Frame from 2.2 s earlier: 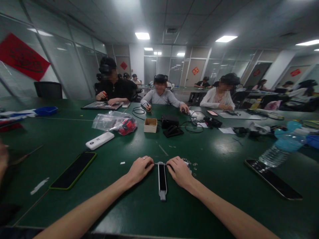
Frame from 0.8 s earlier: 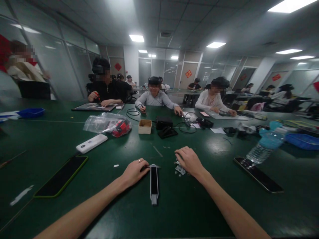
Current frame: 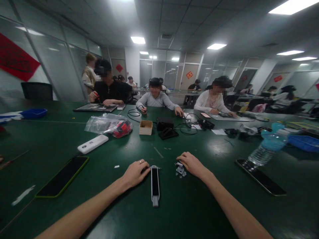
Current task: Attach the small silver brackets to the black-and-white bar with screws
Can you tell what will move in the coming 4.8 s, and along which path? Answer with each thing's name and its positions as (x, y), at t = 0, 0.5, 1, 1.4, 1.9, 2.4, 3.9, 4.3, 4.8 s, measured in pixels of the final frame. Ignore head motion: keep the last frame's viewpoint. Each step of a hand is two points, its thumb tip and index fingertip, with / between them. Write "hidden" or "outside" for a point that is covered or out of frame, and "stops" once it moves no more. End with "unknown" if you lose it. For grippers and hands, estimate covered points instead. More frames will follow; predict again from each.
right hand: (180, 161)/(177, 160) (181, 157)/(179, 158) (184, 159)/(182, 160) (176, 166)/(175, 163) (181, 164)/(179, 164) (177, 163)/(176, 164) (177, 161)/(178, 163) (178, 160)/(176, 161) (167, 165)/(162, 164)

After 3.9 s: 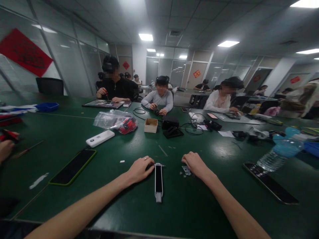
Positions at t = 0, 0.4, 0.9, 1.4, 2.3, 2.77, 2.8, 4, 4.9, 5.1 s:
right hand: (182, 160)/(182, 162) (182, 158)/(181, 159) (171, 163)/(167, 161) (168, 163)/(165, 165) (168, 165)/(163, 165) (167, 165)/(164, 163) (167, 165)/(164, 163) (164, 168)/(161, 166) (197, 170)/(195, 171) (196, 169)/(194, 170)

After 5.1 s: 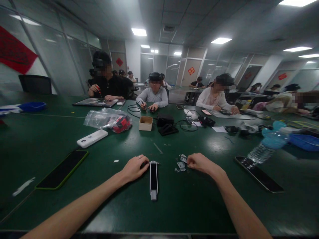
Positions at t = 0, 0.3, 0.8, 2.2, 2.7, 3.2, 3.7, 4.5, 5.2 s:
right hand: (190, 166)/(188, 166) (190, 169)/(190, 169) (181, 159)/(181, 160) (162, 165)/(159, 163) stops

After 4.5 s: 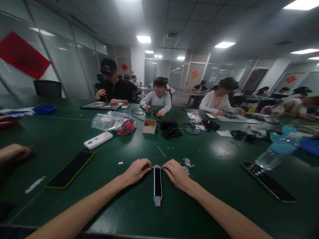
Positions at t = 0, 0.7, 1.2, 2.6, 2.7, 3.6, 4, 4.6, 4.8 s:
right hand: (165, 169)/(161, 168) (165, 168)/(162, 168) (165, 168)/(161, 168) (195, 165)/(193, 164) (195, 165)/(193, 165) (186, 162)/(186, 163) (168, 168)/(167, 169) (164, 169)/(162, 166) (164, 169)/(162, 167)

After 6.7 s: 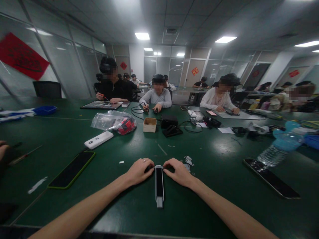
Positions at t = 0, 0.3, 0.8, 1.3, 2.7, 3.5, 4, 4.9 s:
left hand: (153, 169)/(154, 168) (153, 169)/(154, 168) (153, 170)/(153, 167) (152, 169)/(154, 167) (150, 168)/(153, 163) (158, 179)/(161, 178) (149, 165)/(151, 164) (151, 169)/(151, 168)
right hand: (165, 170)/(163, 168) (165, 170)/(163, 168) (166, 170)/(164, 167) (193, 152)/(190, 152) (186, 170)/(184, 169) (161, 178)/(163, 178) (174, 164)/(171, 168) (169, 169)/(167, 167)

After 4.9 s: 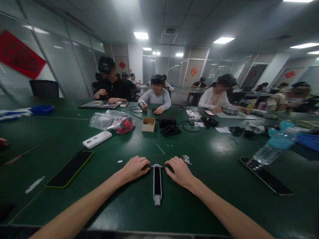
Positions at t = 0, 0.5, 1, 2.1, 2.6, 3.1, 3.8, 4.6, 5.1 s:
right hand: (167, 168)/(165, 166) (165, 168)/(163, 168) (164, 168)/(164, 168) (165, 168)/(163, 168) (165, 168)/(163, 168) (186, 157)/(185, 153) (193, 153)/(191, 153) (187, 158)/(186, 158) (187, 160)/(187, 162)

